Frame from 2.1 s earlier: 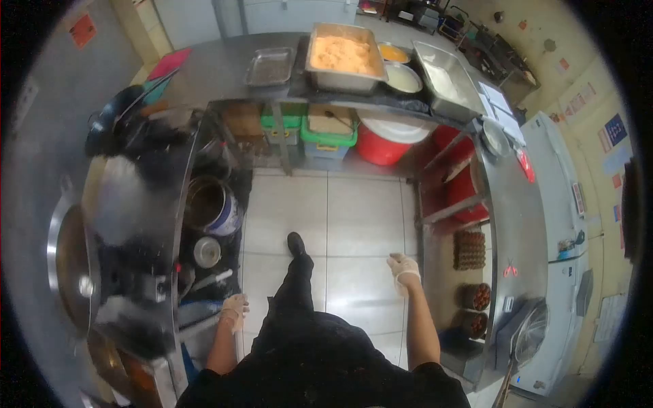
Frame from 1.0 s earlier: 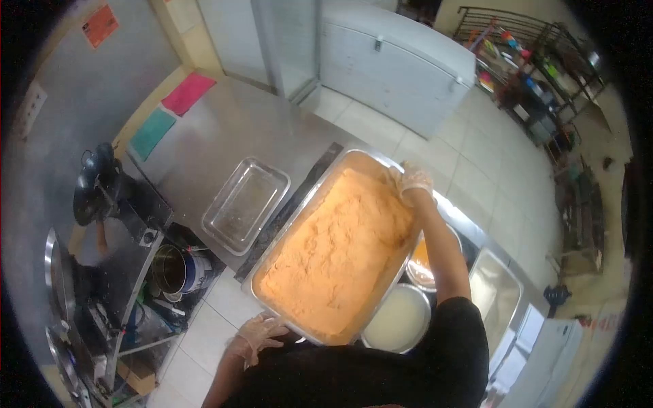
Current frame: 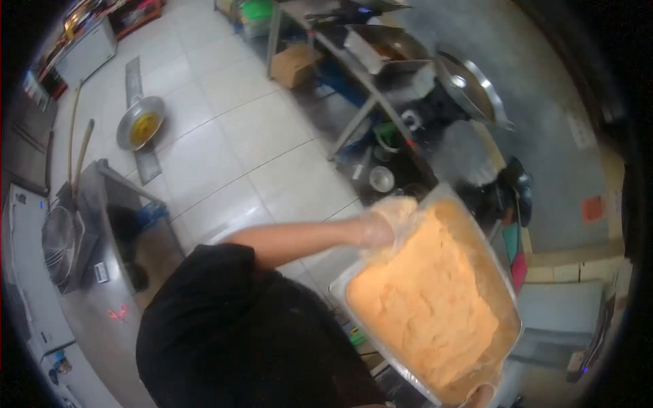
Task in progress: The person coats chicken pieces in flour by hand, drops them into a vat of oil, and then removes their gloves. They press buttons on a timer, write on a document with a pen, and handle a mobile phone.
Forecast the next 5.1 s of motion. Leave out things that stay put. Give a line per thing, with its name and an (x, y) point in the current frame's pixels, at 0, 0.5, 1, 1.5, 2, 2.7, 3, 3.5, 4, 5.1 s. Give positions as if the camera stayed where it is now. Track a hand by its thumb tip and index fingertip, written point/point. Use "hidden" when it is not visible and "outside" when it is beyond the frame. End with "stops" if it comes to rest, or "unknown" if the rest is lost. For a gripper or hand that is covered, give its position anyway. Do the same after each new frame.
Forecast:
metal tray of orange flour: (428, 301) (279, 96) (253, 27) (286, 17) (291, 25) (301, 25) stops
left hand: (420, 220)/(413, 218) (226, 49)/(233, 42) outside outside outside outside outside outside outside/(285, 0) outside
right hand: (492, 352)/(481, 352) (376, 97)/(372, 104) (322, 16)/(318, 20) (319, 3)/(319, 8) (323, 12)/(322, 17) (334, 10)/(329, 15) (326, 10)/(327, 15) (297, 9)/(297, 12) (304, 7)/(305, 8) outside/(303, 0)

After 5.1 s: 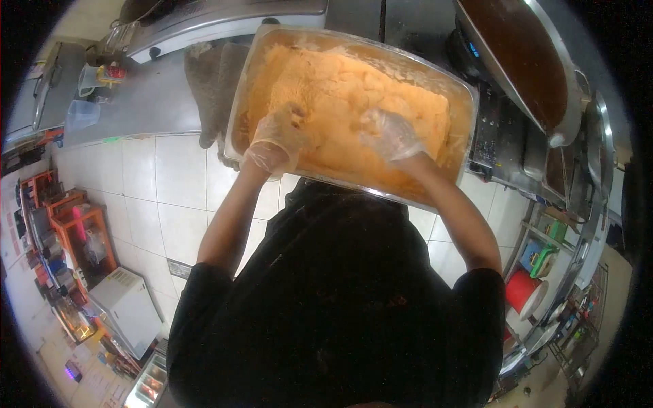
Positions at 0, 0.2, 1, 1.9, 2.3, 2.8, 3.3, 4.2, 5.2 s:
bunch of floured chicken pieces: (367, 133) (351, 129) (388, 136) (387, 136) (379, 133) (406, 152) (406, 163) (395, 145) (432, 170)
left hand: (309, 134)/(301, 115) (330, 128)/(325, 112) (361, 77)/(355, 64) (336, 78)/(335, 77) (339, 117)/(332, 95) (348, 99)/(355, 86) (371, 105)/(368, 91) (401, 123)/(387, 106) (409, 123)/(410, 118)
right hand: (358, 132)/(367, 119) (344, 145)/(345, 117) (395, 125)/(397, 120) (392, 139)/(389, 135) (384, 129)/(383, 128) (408, 144)/(412, 150) (409, 161)/(414, 156) (394, 140)/(401, 135) (437, 170)/(443, 161)

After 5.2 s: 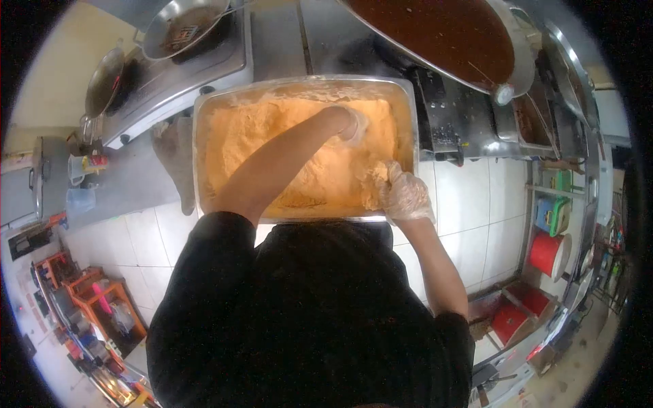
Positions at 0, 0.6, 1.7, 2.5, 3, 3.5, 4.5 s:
bunch of floured chicken pieces: (377, 182) (375, 180) (342, 153) (320, 141) (310, 152) (328, 150) (422, 3)
bunch of floured chicken pieces: hidden hidden (268, 137) (264, 147) (262, 160) (276, 145) (262, 165)
left hand: (353, 140)/(354, 135) (299, 127)/(297, 121) (266, 137)/(275, 124) (267, 148)/(270, 137) (272, 163)/(269, 152) (285, 155)/(283, 147) (260, 172)/(258, 160)
right hand: (382, 179)/(388, 168) (381, 173)/(385, 164) (353, 161)/(353, 139) (325, 141)/(326, 126) (320, 150)/(316, 131) (327, 158)/(325, 137) outside

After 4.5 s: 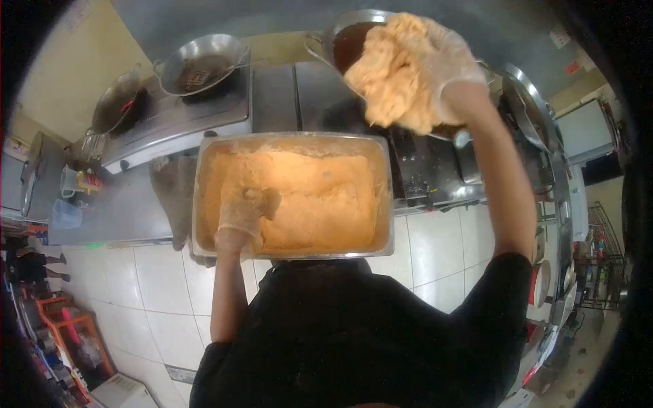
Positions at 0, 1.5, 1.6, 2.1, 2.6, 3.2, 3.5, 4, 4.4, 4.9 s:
bunch of floured chicken pieces: (261, 204) (396, 37) (404, 28) (400, 73) hidden hidden hidden hidden hidden hidden
bunch of floured chicken pieces: hidden hidden hidden hidden hidden hidden hidden (337, 191) (339, 184) (314, 176)
left hand: (259, 210)/(258, 199) (423, 47)/(408, 33) (437, 28)/(426, 22) (420, 68)/(412, 64) (422, 24)/(421, 19) (300, 219)/(296, 200) (296, 216)/(289, 205) (279, 214)/(275, 214) (271, 220)/(269, 220) (260, 189)/(257, 174)
right hand: (398, 42)/(391, 35) (471, 55)/(462, 38) (485, 66)/(483, 47) (447, 226)/(440, 201) (392, 214)/(386, 205) (349, 200)/(345, 194) (351, 210)/(351, 199) (347, 191)/(339, 180) (343, 182)/(341, 171) (305, 164)/(310, 157)

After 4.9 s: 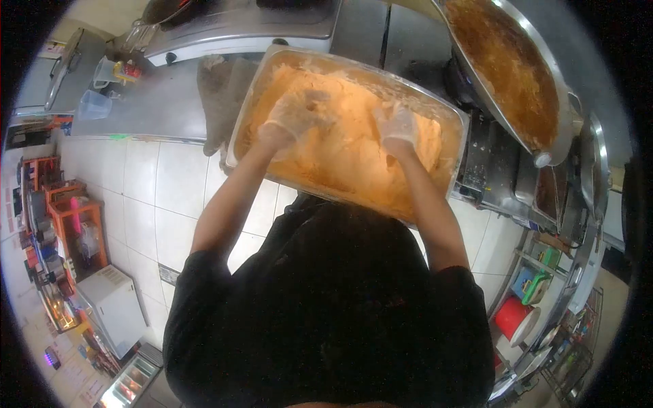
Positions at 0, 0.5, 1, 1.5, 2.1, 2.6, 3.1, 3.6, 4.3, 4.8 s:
bunch of floured chicken pieces: (386, 122) (364, 122) (374, 118) (384, 124) (391, 133) (414, 148) (416, 154) (408, 157) (419, 162) (424, 164)
left hand: (327, 115)/(328, 99) (338, 103)/(339, 88) (319, 82)/(319, 77) (337, 85)/(337, 77) (347, 139)/(348, 128) (327, 164)/(330, 155) (324, 136)/(325, 124) (347, 125)/(339, 118) (372, 162)/(382, 146) (344, 125)/(350, 113)
right hand: (381, 107)/(388, 101) (358, 123)/(359, 105) (379, 108)/(378, 102) (378, 122)/(387, 109) (394, 127)/(400, 117) (415, 133)/(420, 132) (420, 140)/(426, 139) (407, 144)/(408, 142) (420, 147)/(423, 147) (425, 149)/(427, 148)

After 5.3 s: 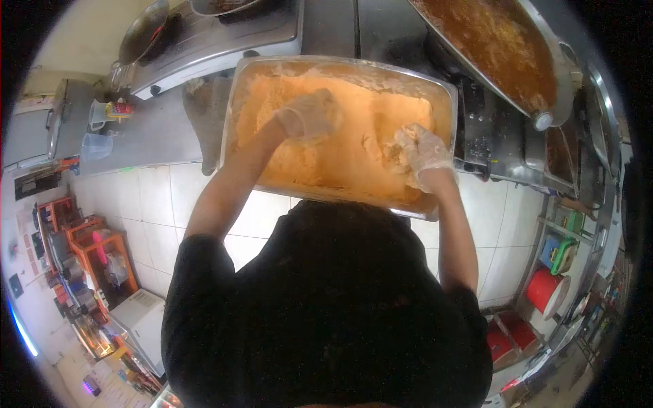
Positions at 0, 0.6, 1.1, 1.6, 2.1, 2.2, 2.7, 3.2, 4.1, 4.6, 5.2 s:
bunch of floured chicken pieces: (404, 148) (395, 151) (395, 152) (389, 153) (388, 155) (387, 154) (386, 156) (388, 159) (366, 124) (440, 71) (549, 53)
bunch of floured chicken pieces: (324, 117) (315, 141) (317, 148) (311, 149) (311, 147) (310, 145) (308, 150) (311, 147) (327, 122) (361, 41) outside
left hand: (338, 137)/(338, 121) (329, 136)/(322, 124) (325, 136)/(317, 134) (321, 150)/(320, 141) (318, 146)/(322, 136) (318, 146)/(321, 137) (318, 154)/(315, 140) (317, 145)/(318, 142) (325, 128)/(325, 118) (386, 2)/outside outside
right hand: (403, 134)/(410, 131) (392, 135)/(396, 137) (393, 139)/(398, 138) (387, 140)/(391, 141) (385, 142)/(392, 141) (385, 143)/(393, 139) (381, 145)/(390, 143) (384, 149)/(395, 146) (354, 114)/(356, 111) (425, 49)/(424, 21) (547, 28)/(545, 27)

